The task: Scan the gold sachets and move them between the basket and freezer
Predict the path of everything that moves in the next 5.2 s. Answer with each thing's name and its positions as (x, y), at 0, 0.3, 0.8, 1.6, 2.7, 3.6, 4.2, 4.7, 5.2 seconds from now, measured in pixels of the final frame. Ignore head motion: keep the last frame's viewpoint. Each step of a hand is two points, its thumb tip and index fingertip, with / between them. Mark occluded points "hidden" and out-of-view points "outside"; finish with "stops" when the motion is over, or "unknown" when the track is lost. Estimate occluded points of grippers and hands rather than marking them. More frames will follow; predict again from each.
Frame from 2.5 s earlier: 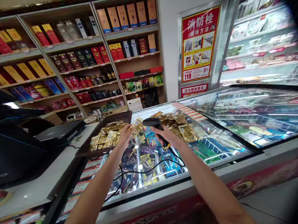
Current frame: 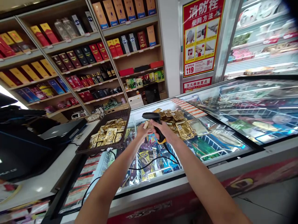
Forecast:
black barcode scanner: (155, 119) (151, 121) (142, 129) (143, 128) (133, 102) (147, 94) (134, 103) (130, 106) (131, 105)
gold sachet: (147, 125) (131, 121) (124, 124) (113, 129) hidden hidden hidden hidden hidden
gold sachet: hidden hidden hidden hidden hidden (148, 111) (114, 113) (115, 112) (115, 116)
left hand: (147, 122)/(147, 122) (127, 121)/(127, 122) (121, 127)/(118, 127) (108, 126)/(110, 126) (133, 121)/(135, 120) (150, 113)/(149, 111) (110, 114)/(111, 113) (112, 114)/(112, 114) (111, 118)/(111, 118)
right hand: (151, 121)/(153, 128) (146, 125)/(151, 130) (140, 135)/(146, 137) (140, 134)/(146, 138) (127, 108)/(133, 110) (139, 101)/(148, 104) (130, 110)/(139, 114) (125, 115)/(134, 119) (126, 113)/(135, 117)

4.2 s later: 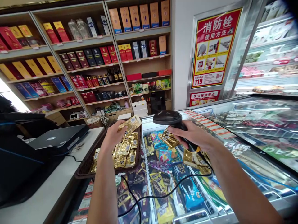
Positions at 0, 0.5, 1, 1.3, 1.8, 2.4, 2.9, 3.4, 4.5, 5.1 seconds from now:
black barcode scanner: (171, 121) (165, 124) (167, 123) (187, 111) (201, 104) (202, 105) (187, 112) (166, 131) (181, 117) (187, 112)
gold sachet: (131, 124) (133, 125) (130, 127) (122, 136) hidden hidden hidden hidden hidden hidden
gold sachet: hidden hidden hidden hidden hidden (171, 136) (150, 129) (132, 129) hidden hidden
left hand: (128, 126)/(128, 125) (130, 127)/(129, 126) (126, 130)/(125, 129) (118, 132)/(114, 130) (172, 130)/(172, 131) (172, 137)/(166, 134) (148, 129)/(146, 131) (131, 125)/(129, 127) (130, 130)/(125, 123) (168, 140)/(163, 138)
right hand: (168, 131)/(175, 135) (160, 137)/(168, 141) (163, 136)/(170, 139) (180, 119)/(187, 127) (193, 112)/(199, 121) (197, 113)/(200, 120) (183, 125)/(189, 129) (168, 149)/(170, 146) (177, 130)/(184, 130) (181, 126)/(186, 124)

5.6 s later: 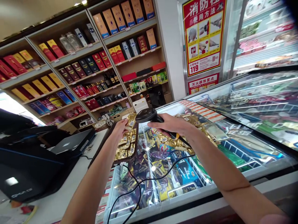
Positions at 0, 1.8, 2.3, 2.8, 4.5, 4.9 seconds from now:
black barcode scanner: (150, 116) (164, 110) (156, 116) (142, 134) (171, 101) (168, 103)
gold sachet: hidden (163, 132) (140, 126) (119, 134) hidden hidden
gold sachet: hidden hidden hidden hidden (160, 129) (150, 126)
left hand: (130, 118)/(130, 121) (166, 136)/(162, 135) (138, 125)/(135, 127) (117, 133)/(114, 135) (161, 126)/(158, 125) unknown
right hand: (146, 126)/(157, 129) (160, 118)/(168, 118) (154, 125)/(164, 125) (141, 149)/(151, 144) (166, 109)/(173, 111) (163, 113)/(170, 114)

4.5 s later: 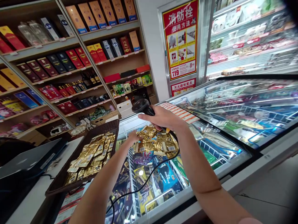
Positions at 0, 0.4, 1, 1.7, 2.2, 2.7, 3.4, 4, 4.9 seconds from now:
black barcode scanner: (144, 108) (141, 110) (129, 121) (125, 126) (124, 127) (129, 121) (133, 117) (114, 141) (114, 143)
gold sachet: (142, 135) (130, 133) (111, 129) (109, 130) (98, 153) hidden hidden hidden hidden
gold sachet: hidden hidden hidden hidden hidden hidden (140, 147) (101, 142) (102, 143)
right hand: (138, 117)/(147, 118) (135, 121)/(144, 122) (125, 133)/(139, 133) (121, 142)/(135, 138) (121, 141)/(137, 140) (126, 133)/(139, 133) (128, 129)/(140, 129) (111, 157)/(124, 150) (111, 163)/(124, 152)

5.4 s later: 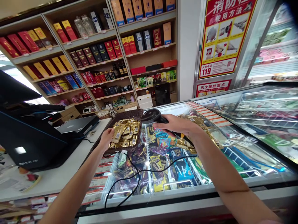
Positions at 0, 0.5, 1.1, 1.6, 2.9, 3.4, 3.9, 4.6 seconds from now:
black barcode scanner: (154, 117) (164, 112) (183, 105) (181, 105) (159, 114) (171, 109) (189, 102) (165, 110)
gold sachet: hidden hidden hidden (170, 123) (133, 117) hidden hidden hidden
left hand: (118, 128)/(116, 131) (113, 127)/(110, 126) (168, 126)/(172, 118) (167, 126)/(168, 122) (131, 114)/(130, 116) (131, 115)/(130, 114) unknown
right hand: (152, 127)/(159, 129) (160, 120)/(169, 121) (176, 111)/(185, 115) (175, 110)/(185, 114) (159, 123)/(168, 125) (167, 114)/(178, 119) (181, 107)/(192, 112) (163, 117)/(174, 122)

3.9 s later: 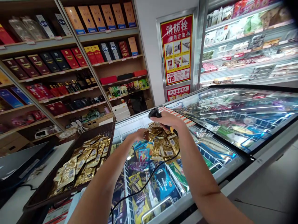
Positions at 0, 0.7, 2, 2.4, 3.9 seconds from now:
black barcode scanner: (155, 114) (129, 128) (144, 115) (160, 106) (126, 128)
right hand: (148, 120)/(160, 124) (126, 137)/(142, 140) (139, 122)/(152, 127) (153, 110)/(162, 116) (121, 138)/(138, 142)

